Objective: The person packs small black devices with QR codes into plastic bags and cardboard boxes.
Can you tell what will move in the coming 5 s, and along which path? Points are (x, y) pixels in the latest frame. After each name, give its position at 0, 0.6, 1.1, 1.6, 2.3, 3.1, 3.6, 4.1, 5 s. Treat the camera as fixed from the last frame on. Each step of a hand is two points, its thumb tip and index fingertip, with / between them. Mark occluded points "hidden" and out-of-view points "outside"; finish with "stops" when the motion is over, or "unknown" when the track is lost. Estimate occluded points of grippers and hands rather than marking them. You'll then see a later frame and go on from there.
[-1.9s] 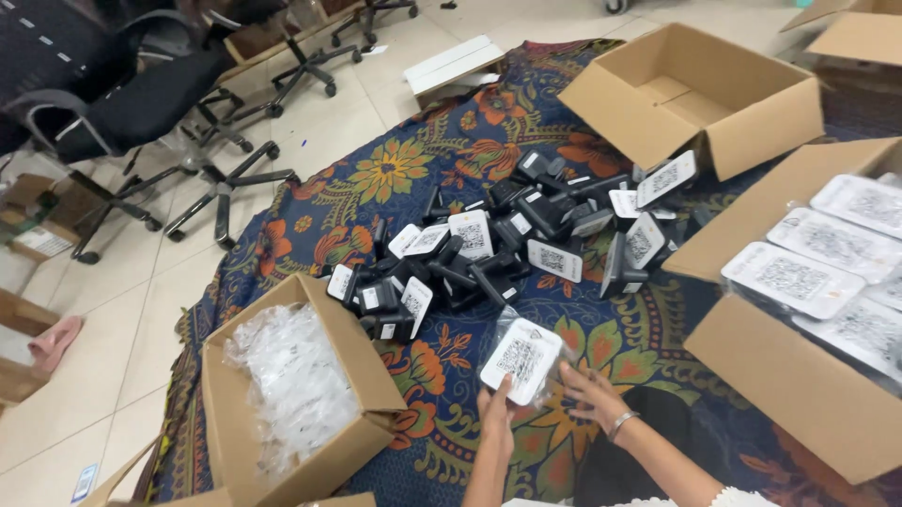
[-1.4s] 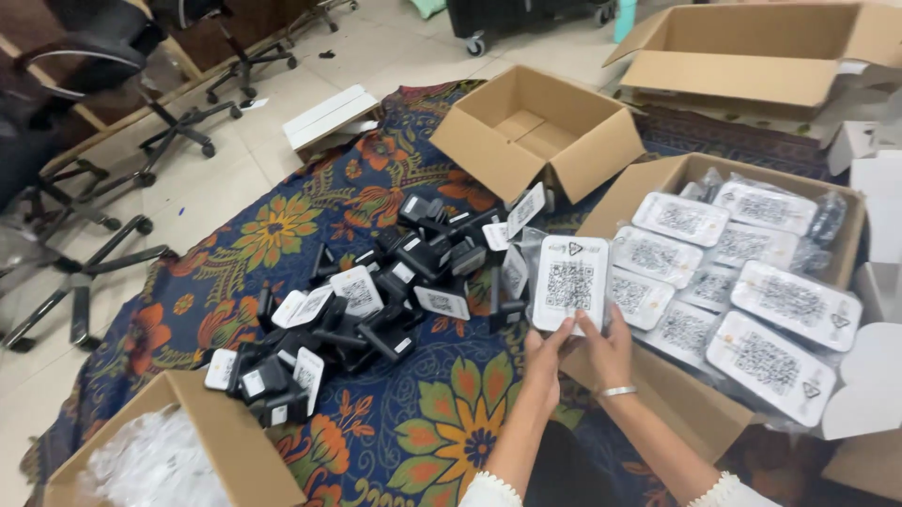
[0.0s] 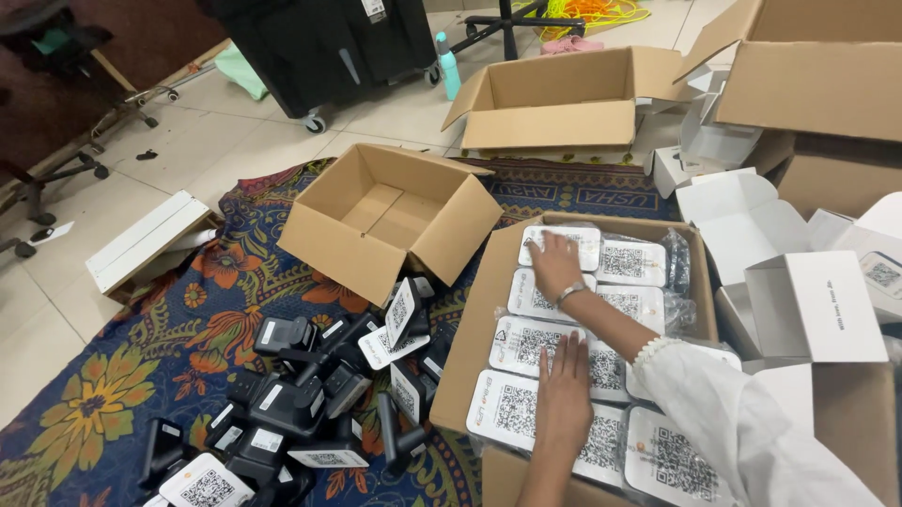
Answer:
left hand: (585, 378)/(579, 339) (393, 484)/(378, 458) outside outside outside outside outside outside outside
right hand: (542, 268)/(531, 247) (397, 460)/(389, 444) outside outside outside outside outside outside outside

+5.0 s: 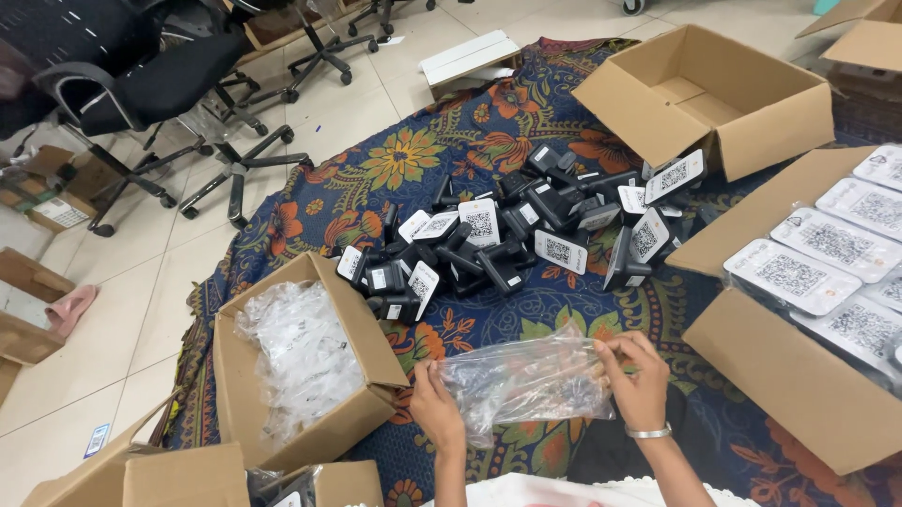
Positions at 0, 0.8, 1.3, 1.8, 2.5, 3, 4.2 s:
black QR code device: (623, 261) (623, 261) (623, 261) (623, 261) (613, 276) (599, 297) (549, 404)
clear plastic bag: (524, 382) (546, 384) (550, 368) (575, 366) (582, 346) (547, 369) (539, 409)
left hand: (433, 365)/(433, 364) (475, 339)/(452, 324) (606, 382)/(567, 344) (557, 364)/(558, 359) (539, 348)/(549, 338) (481, 347)/(477, 326) (496, 379)/(515, 337)
right hand: (598, 346)/(607, 348) (604, 357)/(565, 333) (624, 345)/(567, 338) (630, 339)/(588, 350) (598, 290)/(634, 255) (626, 305)/(619, 298) (577, 405)/(572, 394)

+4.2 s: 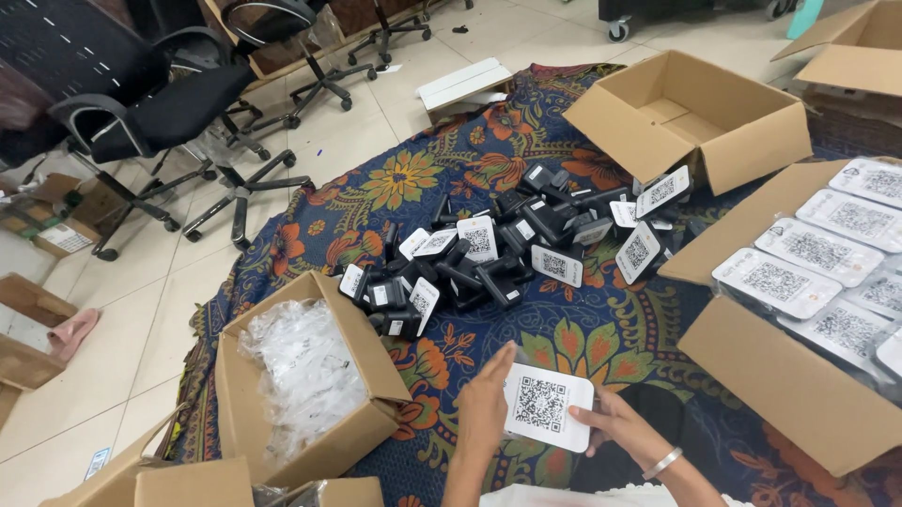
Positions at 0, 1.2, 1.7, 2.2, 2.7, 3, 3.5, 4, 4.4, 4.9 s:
black QR code device: (545, 407) (520, 435) (518, 443) (518, 443) (525, 447) (530, 448) (534, 445) (527, 402) (635, 331) outside
clear plastic bag: (536, 413) (517, 418) (514, 420) (512, 419) (520, 429) (525, 433) (531, 437) (527, 405) (635, 329) outside
left hand: (494, 384)/(511, 343) (527, 405)/(516, 373) (477, 428)/(497, 399) (436, 411)/(411, 373) (492, 404)/(499, 401) (507, 407)/(504, 397) (533, 422)/(513, 397) (508, 381)/(499, 378) (586, 321)/(582, 323) (896, 270)/(876, 264)
right hand: (573, 408)/(569, 399) (514, 404)/(522, 404) (544, 415)/(517, 403) (544, 366)/(536, 321) (528, 395)/(519, 390) (523, 408)/(506, 380) (517, 397)/(513, 397) (573, 366)/(573, 370) (659, 348)/(682, 321) outside

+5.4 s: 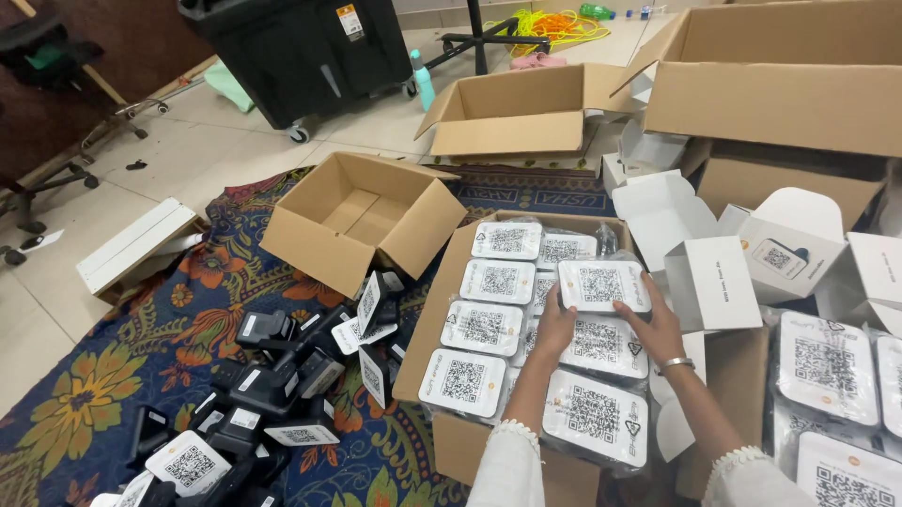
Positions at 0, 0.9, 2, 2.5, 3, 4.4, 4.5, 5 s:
left hand: (574, 307)/(559, 281) (546, 343)/(543, 308) outside outside outside outside outside outside
right hand: (614, 307)/(645, 272) (562, 330)/(569, 299) outside outside outside outside (344, 499)/(352, 495) outside/(344, 503)

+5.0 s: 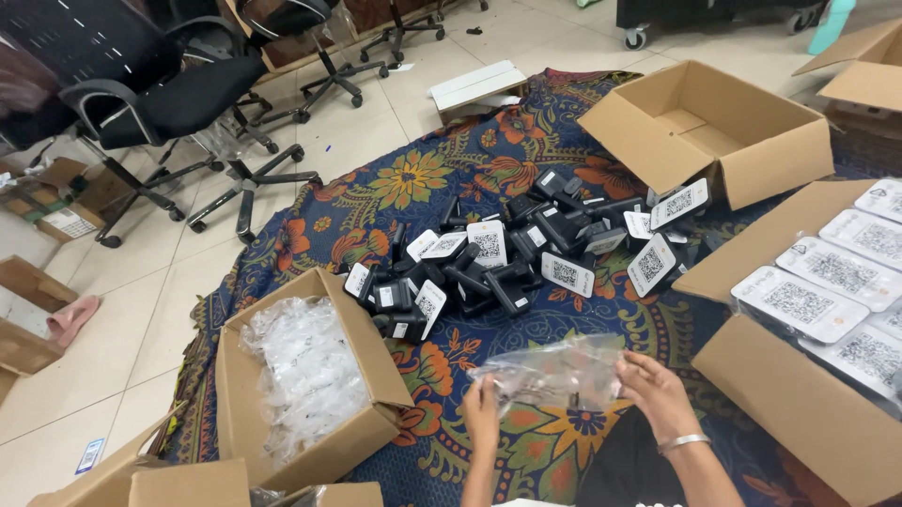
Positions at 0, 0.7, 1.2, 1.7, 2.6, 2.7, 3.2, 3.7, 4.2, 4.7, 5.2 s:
black QR code device: (651, 265) (651, 265) (651, 265) (651, 265) (651, 265) (651, 265) (651, 265) (642, 287) (599, 351) (604, 376) (558, 410)
clear plastic bag: (552, 375) (528, 395) (545, 392) (539, 399) (546, 399) (551, 399) (558, 371) (564, 356) (557, 377) (540, 384) (546, 429)
left hand: (493, 377)/(497, 377) (460, 380)/(473, 400) (467, 386)/(479, 401) (471, 384)/(473, 398) (497, 378)/(465, 366) (550, 391)/(507, 364) (564, 392)/(562, 374) (568, 365)/(573, 350) (546, 392)/(553, 360) (527, 408)/(526, 361) (503, 432)/(510, 377)
right hand: (625, 366)/(620, 356) (599, 377)/(597, 370) (609, 374)/(595, 377) (588, 401)/(597, 407) (608, 382)/(593, 381) (602, 382)/(586, 390) (636, 359)/(593, 375) (649, 276)/(670, 255) (631, 343)/(632, 340) (643, 404)/(621, 383) (591, 420)/(588, 402)

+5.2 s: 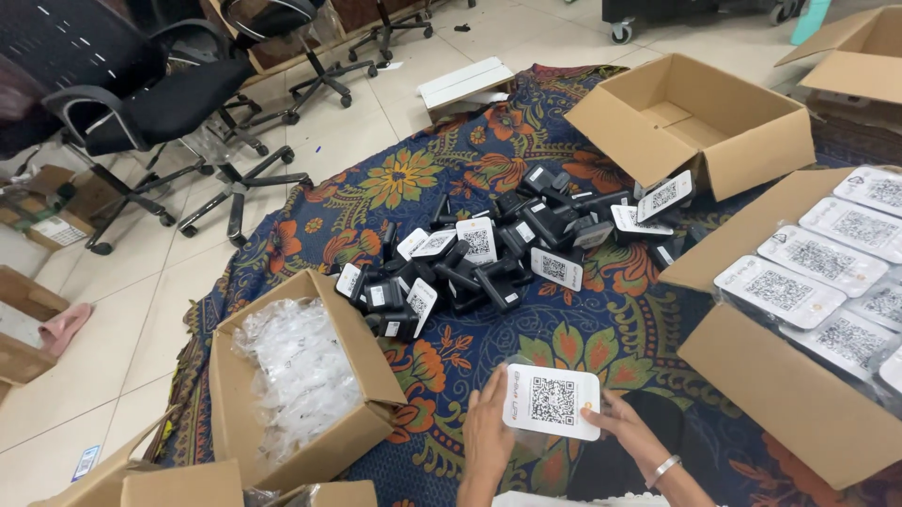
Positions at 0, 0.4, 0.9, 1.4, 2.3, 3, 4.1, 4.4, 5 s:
black QR code device: (551, 401) (529, 408) (509, 425) (507, 448) (507, 448) (518, 449) (515, 448) (525, 432) (724, 414)
clear plastic bag: (538, 420) (521, 406) (514, 419) (508, 427) (506, 421) (519, 430) (516, 445) (525, 437) (716, 422)
left hand: (496, 424)/(502, 369) (579, 444)/(566, 386) (530, 429)/(530, 386) (484, 397)/(499, 375) (480, 419)/(455, 365) (497, 394)/(505, 391) (501, 399)/(504, 406) (493, 406)/(489, 402) (690, 380)/(695, 372)
right hand: (583, 410)/(580, 393) (570, 413)/(565, 404) (534, 420)/(527, 396) (547, 423)/(510, 404) (534, 361)/(537, 354) (531, 401)/(523, 398) (517, 442)/(511, 406) (533, 409)/(543, 391) (704, 352)/(720, 314)

